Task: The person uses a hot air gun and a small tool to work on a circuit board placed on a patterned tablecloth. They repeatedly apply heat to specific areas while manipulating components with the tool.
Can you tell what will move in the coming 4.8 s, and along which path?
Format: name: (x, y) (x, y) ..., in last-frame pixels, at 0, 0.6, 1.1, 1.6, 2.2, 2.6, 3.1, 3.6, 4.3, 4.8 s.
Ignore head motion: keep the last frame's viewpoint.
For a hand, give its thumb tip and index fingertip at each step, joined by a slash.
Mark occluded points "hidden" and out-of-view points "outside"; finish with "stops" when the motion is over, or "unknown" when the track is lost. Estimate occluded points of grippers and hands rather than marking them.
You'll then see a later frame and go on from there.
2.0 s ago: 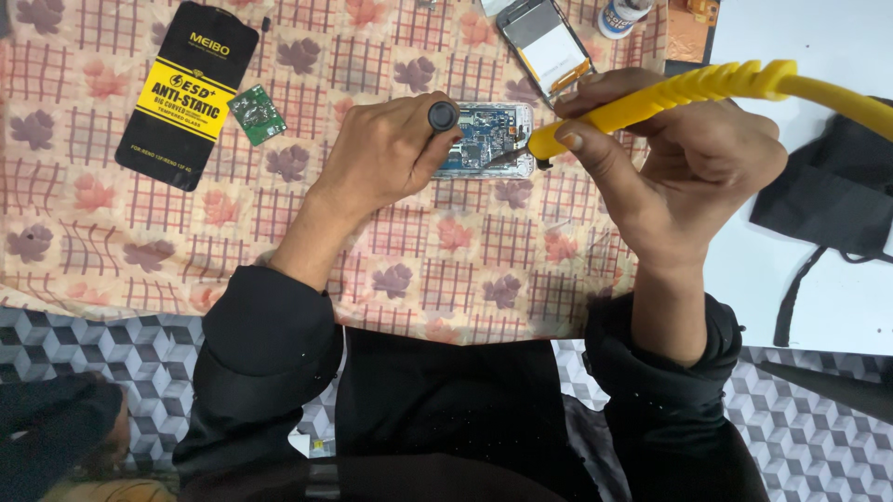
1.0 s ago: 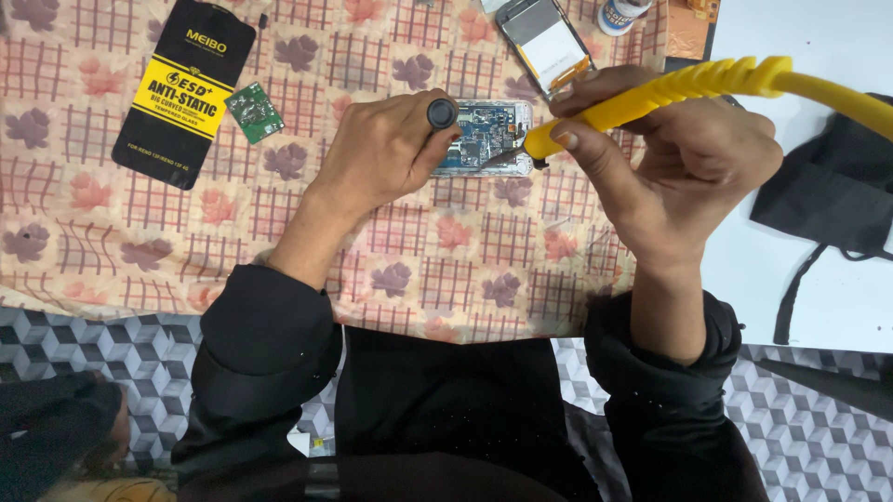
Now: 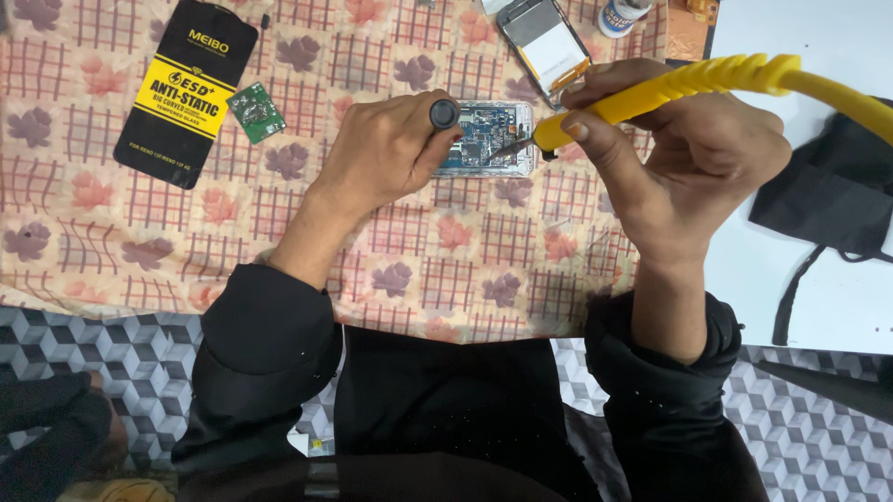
right hand: (574, 112)/(596, 95) (573, 106)/(597, 87) (574, 112)/(598, 93) (583, 96)/(607, 76) (570, 95)/(594, 90) stops

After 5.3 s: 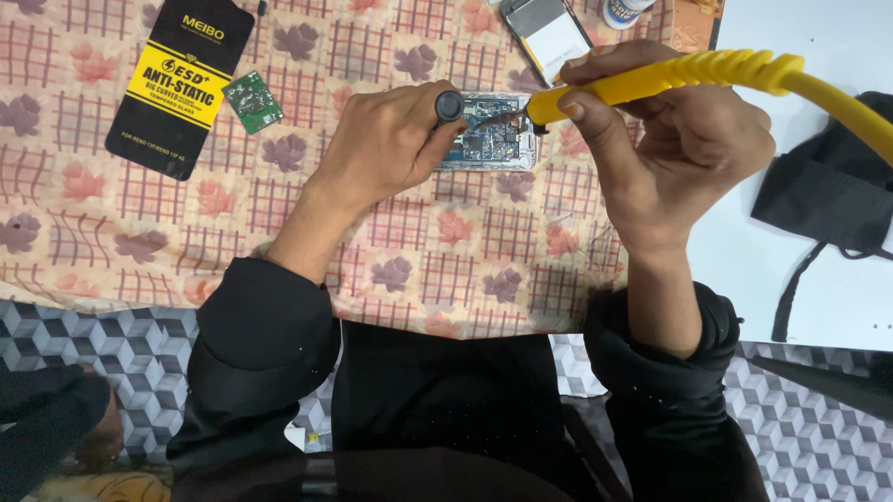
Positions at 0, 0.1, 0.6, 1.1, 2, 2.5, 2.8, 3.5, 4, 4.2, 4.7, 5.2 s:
yellow soldering iron: (633, 84) (633, 84) (633, 83) (639, 80) (644, 78) (638, 81) (637, 80) (644, 78) (647, 77) (657, 78) (639, 85) (638, 88)
right hand: (572, 90)/(596, 81) (570, 89)/(594, 80) (570, 89)/(591, 79) (577, 85)/(597, 76) (581, 82)/(604, 67) (577, 85)/(600, 71) (577, 85)/(600, 71) (578, 85)/(603, 68) (584, 83)/(609, 66) (588, 84)/(615, 69) (569, 98)/(595, 74) (568, 99)/(592, 73)

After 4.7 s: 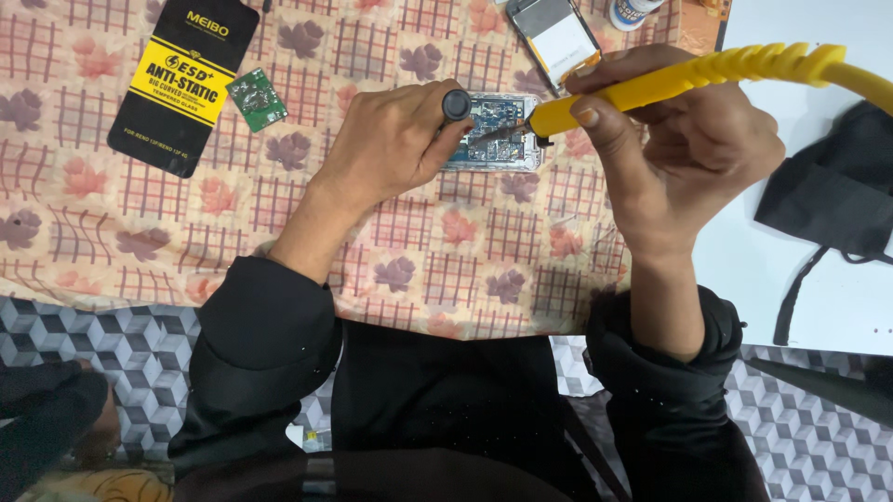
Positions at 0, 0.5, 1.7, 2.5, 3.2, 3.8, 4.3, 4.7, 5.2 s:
yellow soldering iron: (652, 86) (650, 89) (647, 92) (644, 93) (645, 93) (638, 98) (643, 94) stops
right hand: (579, 98)/(606, 75) (578, 99)/(603, 73) (575, 100)/(600, 75) (573, 105)/(594, 82) (575, 102)/(595, 85) (565, 111)/(589, 96) (571, 104)/(592, 85) (576, 100)/(603, 65) (577, 100)/(601, 75)

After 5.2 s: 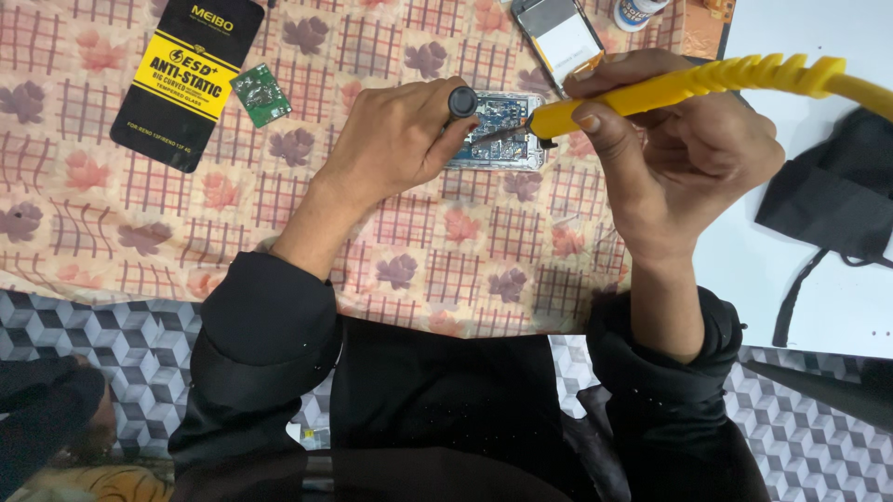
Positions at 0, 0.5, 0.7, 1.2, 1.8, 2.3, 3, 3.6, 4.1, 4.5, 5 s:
right hand: (582, 99)/(605, 75) (580, 101)/(600, 86) (579, 99)/(601, 87) (579, 103)/(602, 93) (579, 108)/(601, 101) (582, 106)/(603, 93) (587, 99)/(608, 76) (583, 100)/(607, 73) (578, 99)/(605, 72) (578, 102)/(600, 86) (580, 104)/(600, 96)

